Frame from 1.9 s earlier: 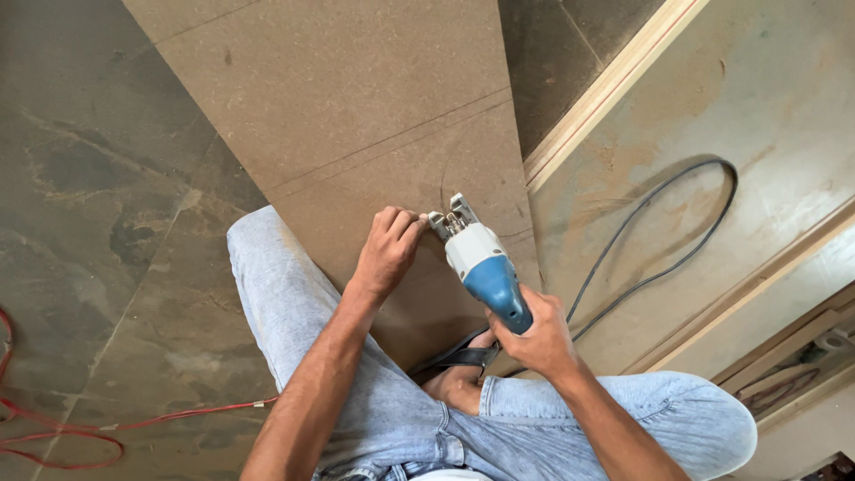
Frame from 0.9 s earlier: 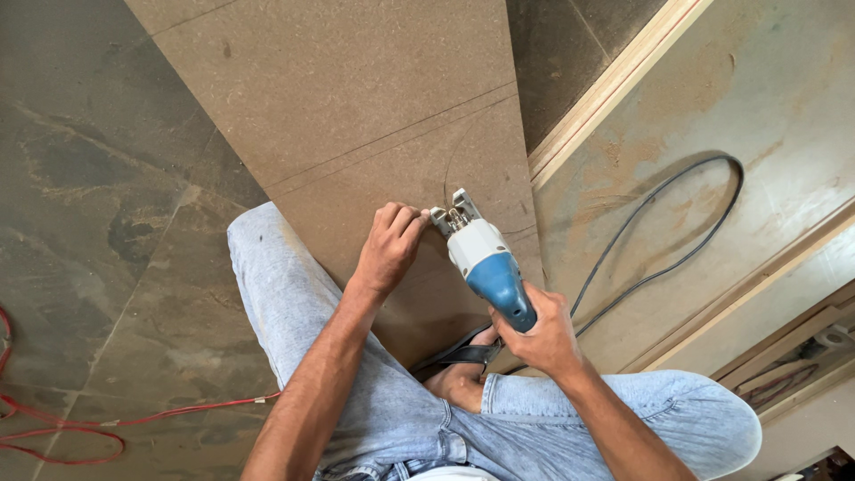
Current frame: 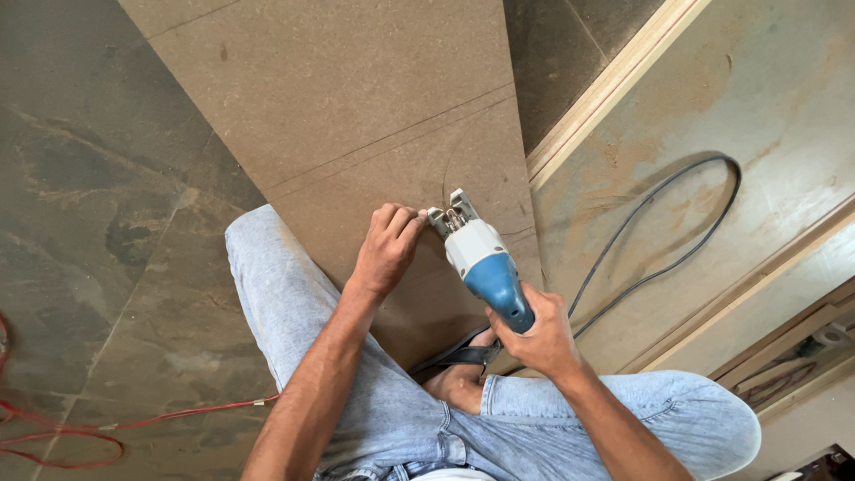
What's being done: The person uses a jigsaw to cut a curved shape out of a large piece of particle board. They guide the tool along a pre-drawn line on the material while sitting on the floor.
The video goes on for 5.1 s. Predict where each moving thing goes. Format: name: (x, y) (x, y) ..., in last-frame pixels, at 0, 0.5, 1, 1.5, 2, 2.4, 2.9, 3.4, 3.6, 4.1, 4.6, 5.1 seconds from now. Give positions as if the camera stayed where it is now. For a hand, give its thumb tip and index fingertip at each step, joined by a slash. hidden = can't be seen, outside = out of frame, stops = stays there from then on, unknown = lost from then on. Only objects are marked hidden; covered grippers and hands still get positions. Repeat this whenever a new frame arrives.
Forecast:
right hand: (491, 311)/(500, 302) (490, 309)/(498, 302) (489, 311)/(499, 304) (488, 311)/(497, 304) (487, 310)/(496, 302) (488, 311)/(498, 300) (485, 310)/(499, 299) (484, 313)/(495, 308) (484, 314)/(494, 308) (477, 315)/(489, 313) (475, 315)/(484, 310) (471, 316)/(482, 310)

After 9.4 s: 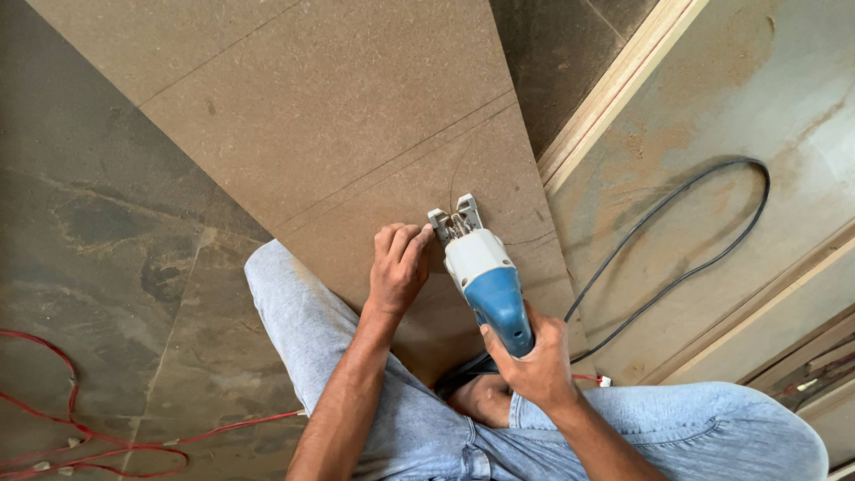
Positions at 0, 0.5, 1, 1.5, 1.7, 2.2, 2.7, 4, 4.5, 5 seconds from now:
blue and white jigsaw: (486, 274) (484, 274) (483, 273) (474, 276) stops
right hand: (485, 328)/(493, 318) (483, 330)/(491, 321) (481, 327)/(489, 318) (476, 328)/(485, 320) (476, 327)/(485, 322) (472, 331)/(479, 322) (469, 331)/(478, 325) stops

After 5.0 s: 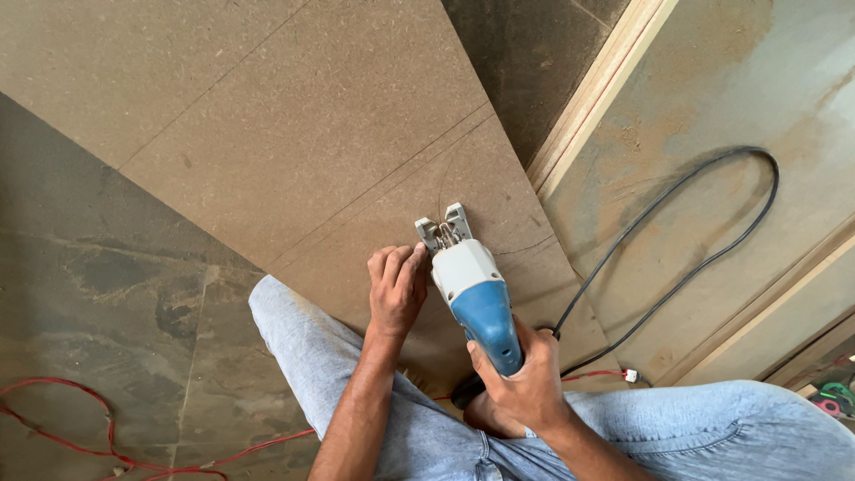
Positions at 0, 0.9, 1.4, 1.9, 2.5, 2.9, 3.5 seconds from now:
blue and white jigsaw: (474, 286) (473, 285) (473, 285) (473, 282) (470, 285) (475, 290) (468, 263)
left hand: (423, 256)/(422, 244) (423, 256)/(421, 244) (421, 257)/(422, 243) (418, 258)/(422, 241) (419, 256)/(419, 247) (417, 258)/(418, 247) (450, 287)/(445, 285)
right hand: (473, 346)/(483, 338) (471, 344)/(480, 338) (469, 343)/(476, 336) (466, 340)/(474, 332) (470, 341)/(481, 339) (476, 346)/(486, 344) (461, 301)/(474, 285)

